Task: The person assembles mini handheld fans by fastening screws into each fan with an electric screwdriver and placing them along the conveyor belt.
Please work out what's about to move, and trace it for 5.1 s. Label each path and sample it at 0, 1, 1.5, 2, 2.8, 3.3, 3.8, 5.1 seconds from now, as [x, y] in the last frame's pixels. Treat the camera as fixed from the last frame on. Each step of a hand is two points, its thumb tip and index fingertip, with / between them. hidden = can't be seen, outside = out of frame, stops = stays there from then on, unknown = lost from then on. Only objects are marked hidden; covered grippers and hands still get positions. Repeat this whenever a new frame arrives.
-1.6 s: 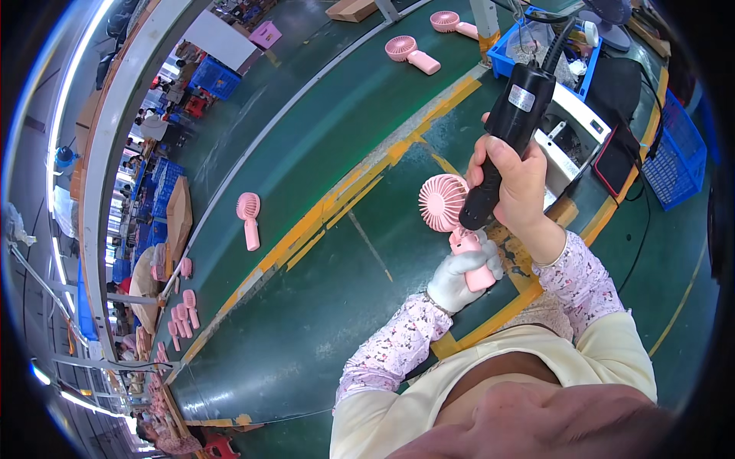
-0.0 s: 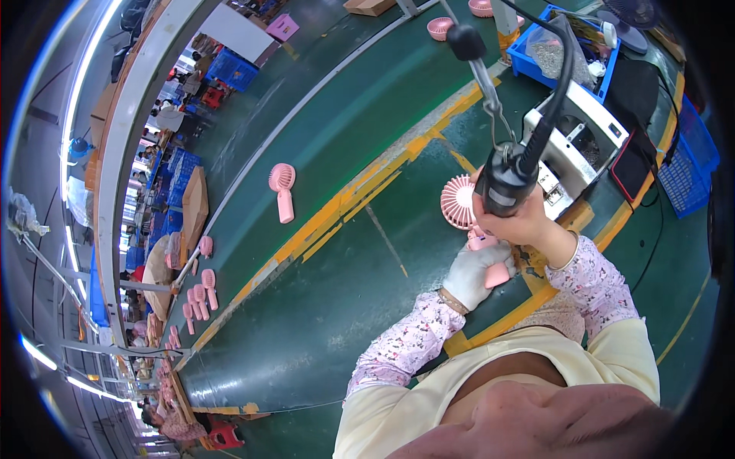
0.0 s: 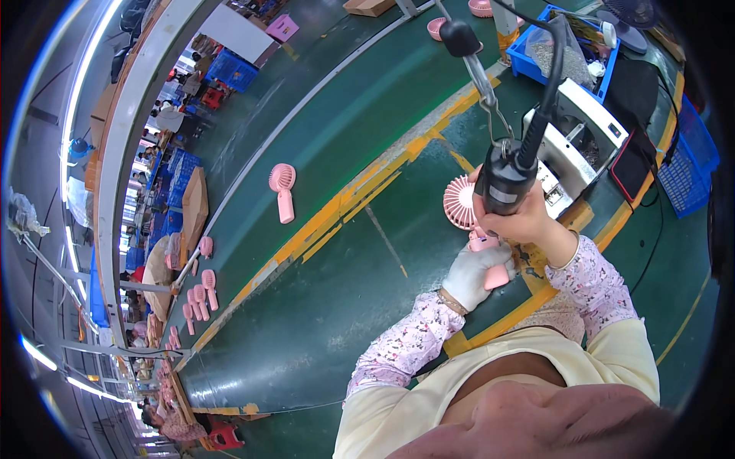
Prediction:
black electric screwdriver: [505, 181] [509, 173] [514, 186] [499, 198] [441, 284] [472, 246] [539, 149] [544, 153]
pink handheld fan: [475, 227] [473, 231] [468, 237] hidden hidden [430, 47] stops
pink handheld fan: [283, 190] [283, 190] [283, 190] [299, 161] [291, 265] [333, 274] [487, 257] [496, 254]
left hand: [505, 251]/[508, 247] [521, 269]/[520, 253] [516, 257]/[517, 253] [305, 170]/[286, 172] [317, 275]/[308, 253] [355, 273]/[352, 257] [490, 271]/[497, 258] [489, 283]/[499, 272]
right hand: [477, 222]/[474, 188] [478, 199]/[483, 163] [481, 212]/[480, 188] [466, 236]/[461, 187] [425, 313]/[419, 282] [448, 271]/[441, 235] [539, 177]/[498, 137] [553, 190]/[500, 156]

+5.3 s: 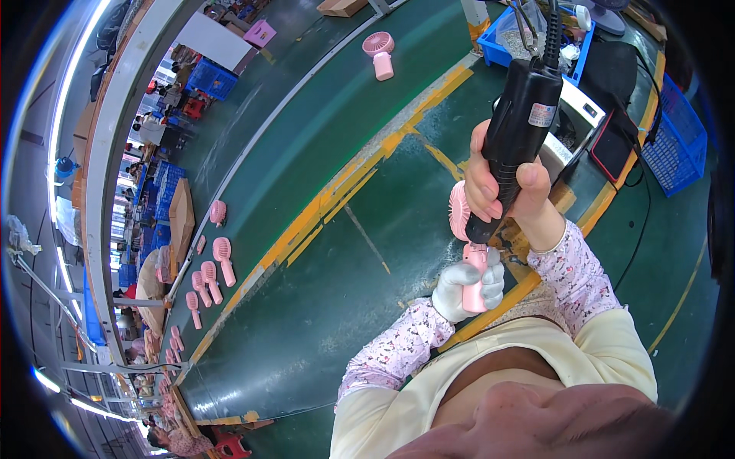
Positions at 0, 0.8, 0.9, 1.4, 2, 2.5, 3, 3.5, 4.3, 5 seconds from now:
black electric screwdriver: [516, 138] [506, 137] [505, 136] [476, 168] [484, 179] [499, 180] [514, 105] [510, 142] [481, 161] [500, 137]
pink handheld fan: [470, 243] [454, 230] [454, 229] [449, 233] [456, 235] [456, 232] [452, 230] [458, 228] [457, 229] [395, 197]
left hand: [471, 274]/[484, 263] [489, 248]/[485, 240] [488, 244]/[484, 239] [485, 247]/[487, 241] [494, 253]/[498, 248] [495, 243]/[492, 234] [479, 243]/[478, 236] [496, 250]/[496, 232] [505, 255]/[504, 241] [413, 220]/[416, 212]
right hand: [528, 172]/[470, 144] [481, 169]/[471, 127] [480, 167]/[470, 126] [446, 203]/[452, 172] [455, 219]/[452, 183] [468, 220]/[460, 182] [476, 130]/[501, 106] [476, 161]/[480, 125] [446, 196]/[449, 160] [462, 157]/[463, 110]

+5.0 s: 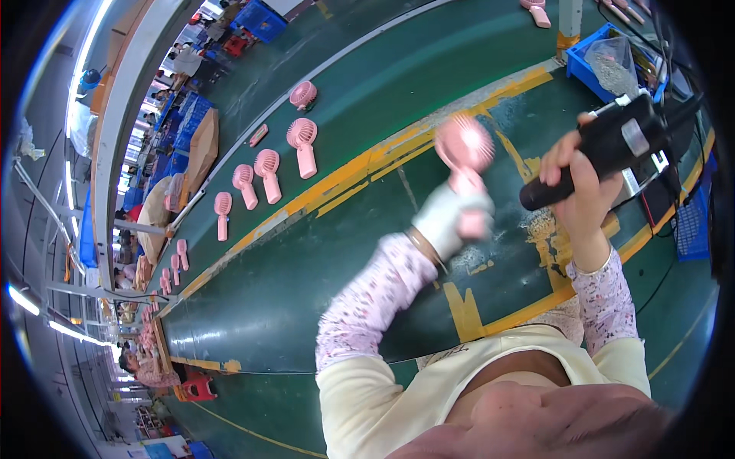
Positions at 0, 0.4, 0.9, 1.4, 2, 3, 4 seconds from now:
black electric screwdriver: [597, 149] [451, 125] [416, 110] [415, 109] [567, 129] [546, 137] [564, 178]
pink handheld fan: [465, 172] [451, 37] stops
pink handheld fan: [303, 146] [308, 124] [319, 129] [284, 151] [511, 209] [540, 210] [532, 216]
left hand: [478, 200]/[481, 193] [326, 120]/[304, 117] [341, 144]/[323, 137] [312, 148]/[310, 143] [520, 242]/[518, 237] [535, 245]/[536, 241] [529, 260]/[535, 250]
right hand: [562, 154]/[570, 112] [420, 141]/[433, 124] [393, 121]/[405, 110] [392, 119]/[405, 106] [528, 140]/[545, 122] [523, 164]/[540, 138] [529, 202]/[538, 170]

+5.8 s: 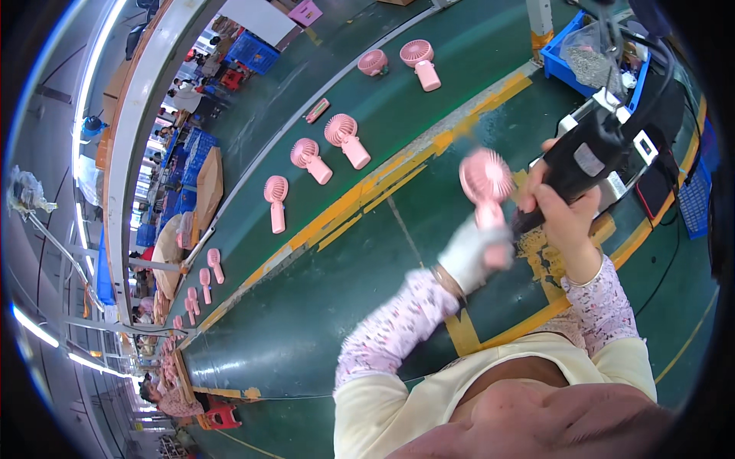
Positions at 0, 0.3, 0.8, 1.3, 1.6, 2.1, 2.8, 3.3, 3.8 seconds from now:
black electric screwdriver: [574, 166] [523, 163] [376, 165] [372, 145] [369, 157] [385, 140] [532, 141] [520, 143] [552, 168]
pink handheld fan: [488, 203] [391, 91] stops
pink handheld fan: [346, 139] [346, 128] [264, 171] [281, 270] [279, 268] [290, 266] [521, 230] [521, 230] [510, 228]
left hand: [507, 230]/[505, 221] [375, 129]/[342, 124] [273, 172]/[281, 168] [305, 267]/[303, 264] [309, 265]/[306, 263] [329, 264]/[327, 259] [529, 262]/[525, 257] [531, 264]/[525, 257] [526, 257]/[524, 252]
right hand: [534, 190]/[543, 143] [488, 189]/[493, 142] [353, 188]/[364, 167] [351, 159]/[363, 146] [350, 174]/[360, 160] [361, 156]/[372, 139] [519, 169]/[512, 136] [501, 179]/[503, 153] [515, 194]/[525, 167]

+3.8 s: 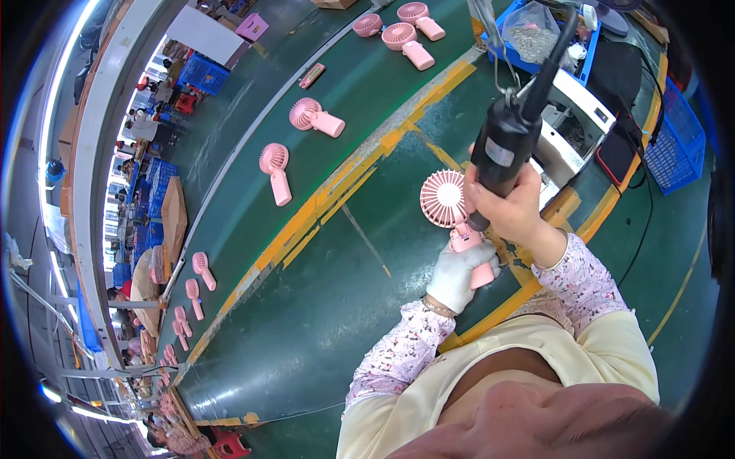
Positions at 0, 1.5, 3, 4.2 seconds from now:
black electric screwdriver: [501, 155] [492, 177] [477, 168] [496, 143]
pink handheld fan: [459, 226] [469, 232] [462, 233] [472, 11]
left hand: [491, 246]/[487, 241] [494, 267]/[499, 257] [510, 263]/[507, 250] [340, 114]/[336, 117]
right hand: [465, 187]/[472, 158] [455, 212]/[463, 177] [450, 196]/[455, 178] [469, 179]/[481, 132]

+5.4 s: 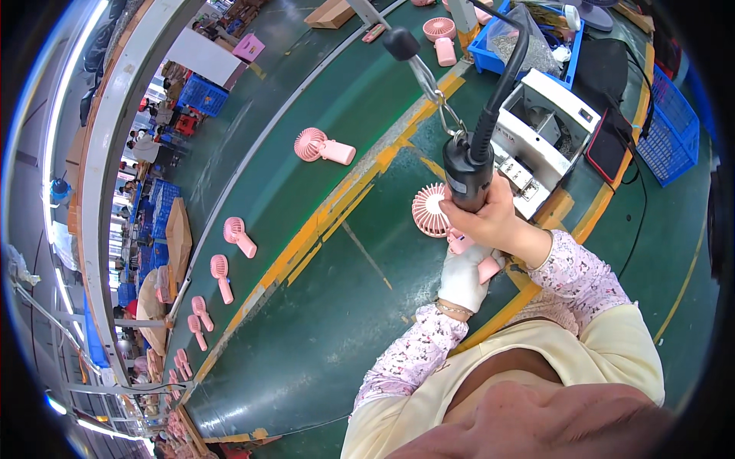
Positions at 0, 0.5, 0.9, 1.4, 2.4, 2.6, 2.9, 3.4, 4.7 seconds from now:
black electric screwdriver: [467, 172] [508, 116] [494, 151] [466, 165] [473, 152] [537, 126] [500, 101] [525, 120] [483, 164]
pink handheld fan: [452, 232] [465, 226] [461, 228] [459, 226] [419, 71] stops
pink handheld fan: [323, 147] [323, 147] [323, 147] [323, 147] [334, 127] [351, 149] [412, 216] [454, 221] [437, 234]
left hand: [495, 259]/[492, 248] [483, 238]/[485, 229] [509, 261]/[505, 247] [510, 265]/[502, 247] [349, 137]/[345, 135] [355, 158]/[356, 153] [430, 238]/[426, 220] [477, 246]/[470, 236] [500, 257]/[498, 240]
right hand: [440, 207]/[450, 174] [476, 144]/[500, 108] [457, 179]/[470, 155] [439, 201]/[448, 173] [449, 193]/[455, 155] [483, 150]/[510, 114] [468, 136]/[491, 104] [488, 149]/[498, 109] [449, 196]/[459, 168]

